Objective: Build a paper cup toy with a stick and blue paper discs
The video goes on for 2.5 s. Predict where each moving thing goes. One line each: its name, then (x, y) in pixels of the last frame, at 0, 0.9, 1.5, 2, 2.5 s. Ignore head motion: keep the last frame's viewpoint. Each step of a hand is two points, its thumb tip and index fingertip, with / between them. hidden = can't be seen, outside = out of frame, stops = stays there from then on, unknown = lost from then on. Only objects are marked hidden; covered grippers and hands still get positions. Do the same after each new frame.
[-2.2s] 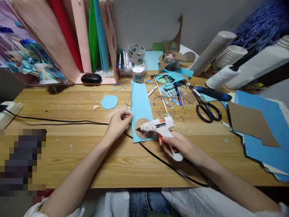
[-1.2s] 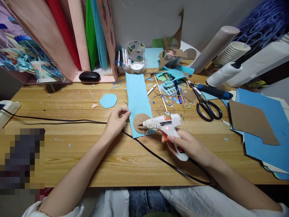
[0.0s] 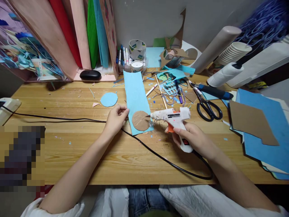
white hot glue gun: (175, 118) (173, 118) (170, 124) (169, 123) (175, 118)
right hand: (170, 128)/(174, 141) (170, 127)/(177, 142) (168, 134)/(168, 143) (168, 133)/(177, 147) (171, 127)/(177, 140)

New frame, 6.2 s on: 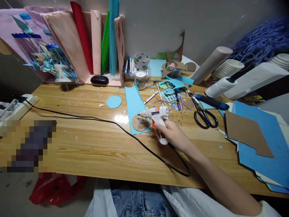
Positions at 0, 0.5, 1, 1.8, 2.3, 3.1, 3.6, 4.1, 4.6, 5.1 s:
white hot glue gun: (157, 116) (152, 113) (151, 120) (157, 111) (158, 111) (163, 113) (165, 116) (164, 120) (158, 123) (154, 124)
right hand: (153, 123)/(157, 136) (149, 119)/(153, 130) (150, 127)/(157, 140) (156, 117)/(153, 125) (157, 116)/(155, 123) (162, 118)/(167, 131) (164, 122)/(170, 134) (163, 126)/(171, 137) (158, 130)/(167, 141) (153, 132)/(162, 142)

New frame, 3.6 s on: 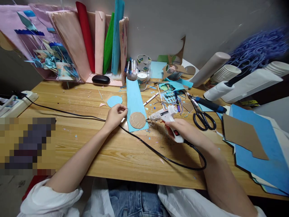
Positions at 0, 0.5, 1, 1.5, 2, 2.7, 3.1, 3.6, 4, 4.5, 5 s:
white hot glue gun: (166, 116) (165, 120) (159, 123) (155, 124) (153, 119) (156, 110) (154, 111) (149, 114) (151, 113) (149, 114) (148, 119)
right hand: (165, 122)/(171, 134) (164, 127)/(171, 137) (159, 131)/(168, 141) (154, 132)/(162, 142) (151, 126)/(149, 134) (153, 116)/(155, 124) (150, 116)/(153, 124) (147, 119)/(150, 131) (148, 118)/(148, 127) (147, 119)/(152, 134) (147, 125)/(153, 137)

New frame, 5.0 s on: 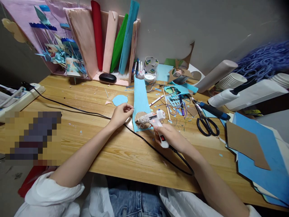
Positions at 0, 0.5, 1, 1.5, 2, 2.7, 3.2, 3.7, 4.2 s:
white hot glue gun: (154, 119) (157, 123) (155, 120) (158, 124) (176, 109) (119, 89) (104, 82) (103, 81) (104, 84)
blue paper strip with cardboard disc: (141, 102) (141, 103) (141, 103) (141, 103) (136, 109) stops
left hand: (135, 110)/(133, 109) (135, 109)/(132, 109) (135, 109)/(132, 109) (135, 109)/(132, 109) (126, 100)/(127, 103) (117, 107)/(121, 106) (106, 98)/(106, 101) stops
right hand: (153, 126)/(159, 138) (155, 130)/(156, 140) (153, 128)/(158, 141) (156, 132)/(164, 145) (172, 116)/(164, 128) (106, 97)/(114, 92) (117, 82)/(118, 80) unknown

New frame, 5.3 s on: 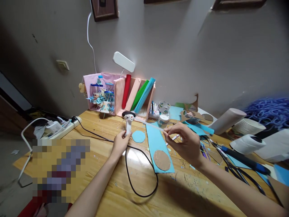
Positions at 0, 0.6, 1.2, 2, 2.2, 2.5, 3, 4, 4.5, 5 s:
white hot glue gun: (129, 121) (129, 121) (127, 120) (127, 119) (127, 119) (128, 118) (131, 118) (132, 115) (182, 144) (203, 157)
long translucent glue stick: (150, 125) (148, 125) (147, 124) (146, 124) (147, 125) (147, 126) (150, 126) (150, 125) (258, 178) (266, 173)
left hand: (132, 132)/(132, 135) (132, 133)/(132, 135) (131, 133)/(130, 135) (130, 132)/(130, 135) (130, 132)/(129, 135) (131, 132)/(129, 136) (132, 133)/(131, 135) (133, 133)/(131, 138) (180, 169)/(179, 170) (159, 148)/(159, 150)
right hand: (166, 135)/(169, 135) (164, 133)/(168, 138) (163, 133)/(165, 133) (161, 133)/(163, 133) (162, 134)/(162, 134) (163, 143)/(157, 143) (158, 133)/(158, 130) (162, 128)/(153, 132) (177, 162)/(165, 152) (198, 172)/(191, 173)

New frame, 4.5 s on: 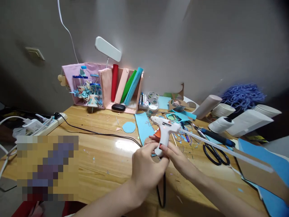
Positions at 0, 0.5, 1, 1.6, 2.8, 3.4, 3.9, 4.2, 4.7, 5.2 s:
white hot glue gun: (165, 129) (184, 139) (180, 144) (174, 149) (174, 154) (176, 155) (186, 149) (171, 140) (100, 121) (95, 122)
long translucent glue stick: (221, 148) (229, 145) (228, 152) (221, 153) (223, 152) (223, 149) (237, 153) (223, 153) (125, 132) (82, 123)
blue paper strip with cardboard disc: (145, 128) (145, 128) (151, 131) (153, 129) (152, 129) (150, 129) (147, 133) stops
left hand: (164, 151)/(163, 152) (147, 136)/(148, 138) (145, 132)/(143, 135) (150, 132)/(147, 134) (150, 132)/(146, 133) (148, 132)/(145, 133) (141, 130)/(141, 132) (131, 127)/(134, 128) (93, 150)/(89, 141) (95, 155)/(92, 147)
right hand: (160, 146)/(151, 139) (179, 152)/(175, 153) (179, 154)/(171, 155) (176, 163)/(174, 173) (176, 169)/(179, 180) (180, 171)/(188, 182) (185, 162)/(186, 173) (171, 151)/(162, 150) (86, 129)/(93, 123) (87, 132)/(95, 125)

